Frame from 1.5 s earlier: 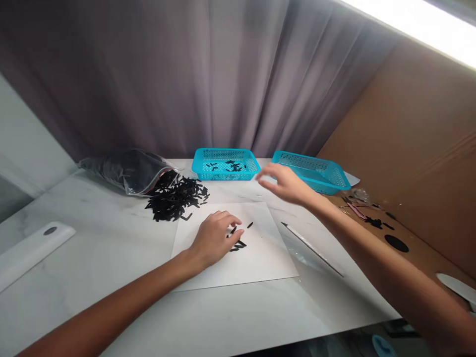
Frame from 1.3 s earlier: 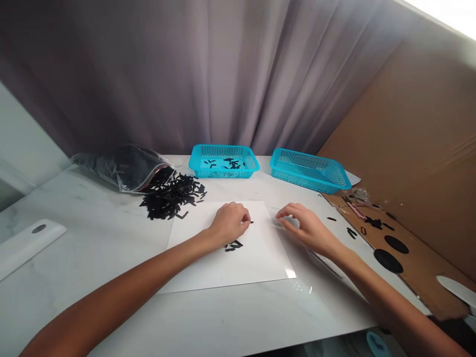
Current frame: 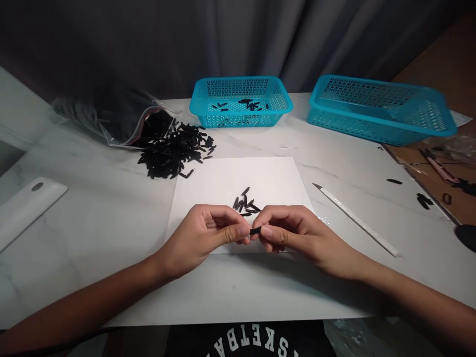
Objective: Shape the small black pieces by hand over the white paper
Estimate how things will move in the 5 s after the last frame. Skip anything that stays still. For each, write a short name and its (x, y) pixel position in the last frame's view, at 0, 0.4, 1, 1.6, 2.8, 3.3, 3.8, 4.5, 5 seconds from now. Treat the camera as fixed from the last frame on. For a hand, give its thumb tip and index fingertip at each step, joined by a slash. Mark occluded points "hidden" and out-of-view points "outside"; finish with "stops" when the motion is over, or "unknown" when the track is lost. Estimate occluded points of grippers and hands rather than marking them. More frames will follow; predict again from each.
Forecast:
small black oblong piece: (255, 231) (254, 226) (255, 228) (256, 227) (249, 222) (253, 228) (255, 228) (260, 231) (261, 231)
craft knife with long white handle: (356, 219) (356, 219) (356, 219) (356, 219) (352, 219) (374, 298) (326, 303) (385, 301) (364, 312)
left hand: (252, 227)/(250, 236) (250, 222)/(251, 228) (252, 225)/(252, 234) (245, 227)/(245, 234) (245, 226)/(241, 229) (251, 230)/(250, 231) (249, 229)/(249, 234) (253, 228)/(254, 235) (254, 232)/(252, 238)
right hand: (257, 229)/(252, 242) (258, 224)/(256, 236) (259, 226)/(253, 239) (313, 197)/(311, 189) (299, 218)/(269, 212) (278, 239)/(275, 247) (275, 244)/(270, 252) (291, 228)/(298, 243) (278, 241)/(284, 257)

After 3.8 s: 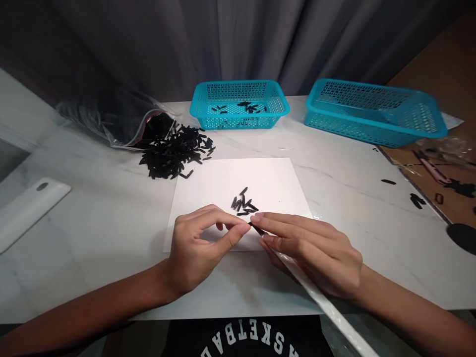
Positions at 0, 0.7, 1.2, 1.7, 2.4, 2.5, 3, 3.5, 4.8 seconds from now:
small black oblong piece: (251, 224) (255, 227) (256, 227) (255, 225) (250, 217) (251, 219) (253, 226) (255, 230) (257, 234)
craft knife with long white handle: (316, 294) (368, 289) (349, 299) (354, 295) (342, 293) (334, 295) (348, 296) (333, 307) (357, 302)
left hand: (246, 226)/(245, 231) (249, 226)/(250, 232) (250, 229)/(248, 234) (248, 225)/(248, 230) (251, 227)/(251, 213) (252, 227)/(253, 212) (255, 236)/(257, 218) (260, 241)/(256, 227) (259, 247)/(258, 229)
right hand: (269, 240)/(265, 248) (285, 225)/(290, 238) (273, 237)/(277, 251) (269, 236)/(277, 247) (273, 233)/(279, 246) (271, 235)/(275, 249) (270, 239)/(274, 250) (270, 244)/(271, 260) (273, 243)/(270, 257)

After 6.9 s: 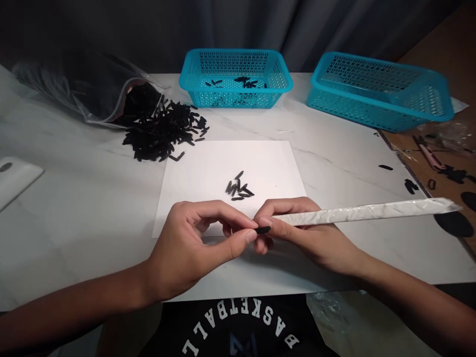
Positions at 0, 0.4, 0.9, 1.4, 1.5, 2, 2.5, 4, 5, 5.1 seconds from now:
craft knife with long white handle: (361, 212) (358, 205) (324, 200) (321, 200) (320, 199) (321, 197) (322, 196) (347, 217) (329, 213) (328, 212)
left hand: (252, 230)/(260, 231) (250, 228)/(253, 228) (254, 228)/(254, 230) (255, 225)/(254, 229) (255, 226)/(253, 230) (256, 228)/(254, 233) (255, 226)/(253, 232) (251, 251)/(259, 253) (252, 242)/(260, 246) (253, 242)/(262, 247)
right hand: (257, 222)/(257, 238) (263, 225)/(260, 230) (262, 227)/(260, 230) (259, 229)/(260, 232) (259, 230)/(260, 235) (258, 229)/(260, 237) (254, 230)/(258, 235) (262, 242)/(264, 234) stops

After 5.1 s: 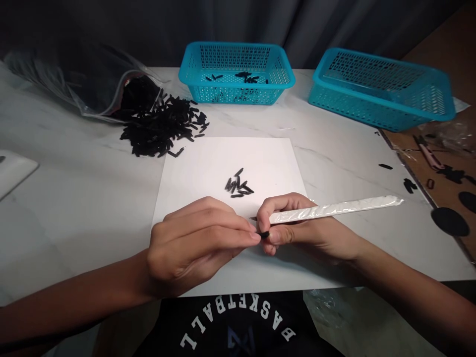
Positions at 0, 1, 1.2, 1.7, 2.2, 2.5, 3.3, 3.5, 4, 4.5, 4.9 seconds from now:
small black oblong piece: (264, 235) (267, 242) (264, 239) (257, 228) (257, 231) (258, 230) (250, 210) (245, 209) (247, 216) (246, 215) (249, 218)
craft knife with long white handle: (330, 209) (326, 210) (325, 209) (350, 210) (346, 213) (346, 216) (367, 238) (357, 258) (333, 284) (329, 283) (316, 296)
left hand: (254, 239)/(262, 245) (253, 243)/(265, 250) (258, 241)/(263, 240) (255, 226)/(250, 226) (257, 231)/(256, 230) (254, 229)/(257, 227) (245, 208)/(247, 209) (243, 206)/(243, 206) (247, 211)/(254, 206) (247, 211)/(252, 206) (249, 211)/(251, 208)
right hand: (263, 240)/(263, 234) (266, 247)/(265, 239) (263, 240)/(261, 237) (258, 230)/(257, 231) (260, 232)/(259, 235) (259, 233)/(258, 234) (282, 199)/(287, 182) (274, 214)/(291, 208) (262, 238)/(263, 246) (264, 235)/(262, 244) (261, 239)/(261, 261)

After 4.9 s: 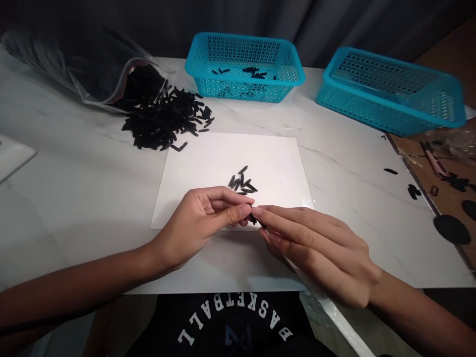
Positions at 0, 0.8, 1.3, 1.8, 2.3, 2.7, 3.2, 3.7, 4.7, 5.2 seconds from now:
small black oblong piece: (253, 216) (257, 222) (257, 220) (260, 222) (266, 224) (262, 218) (258, 216) (254, 212) stops
craft knife with long white handle: (321, 299) (360, 287) (349, 289) (342, 302) (400, 275) (383, 296) (352, 283) (322, 266) (326, 265) (374, 292)
left hand: (254, 210)/(256, 207) (255, 216)/(260, 211) (257, 214)/(261, 209) (258, 215)/(261, 215) (264, 224)/(264, 223) (259, 219)/(260, 217) (260, 216)/(258, 217) (260, 208)/(254, 212) (261, 206)/(254, 210) (256, 211)/(250, 210)
right hand: (265, 239)/(265, 261) (278, 235)/(286, 246) (274, 234)/(278, 244) (278, 241)/(274, 256) (294, 213)/(314, 230) (278, 232)/(296, 251) (277, 231)/(287, 248) (280, 225)/(282, 244) (279, 227)/(286, 245) (279, 222)/(292, 237)

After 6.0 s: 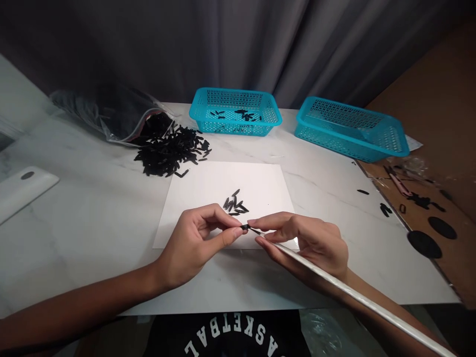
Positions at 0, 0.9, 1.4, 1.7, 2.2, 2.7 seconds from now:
small black oblong piece: (245, 227) (247, 234) (248, 230) (249, 231) (241, 87) hidden
craft knife with long white handle: (348, 290) (312, 299) (347, 279) (341, 280) (324, 268) (328, 254)
left hand: (242, 230)/(239, 231) (245, 238)/(242, 240) (242, 235)/(239, 237) (244, 236)/(239, 237) (235, 102)/(238, 102) (241, 213)/(245, 202)
right hand: (261, 240)/(271, 249) (261, 240)/(271, 264) (268, 231)/(287, 244) (265, 232)/(275, 234) (260, 212)/(262, 215) (269, 203)/(260, 206)

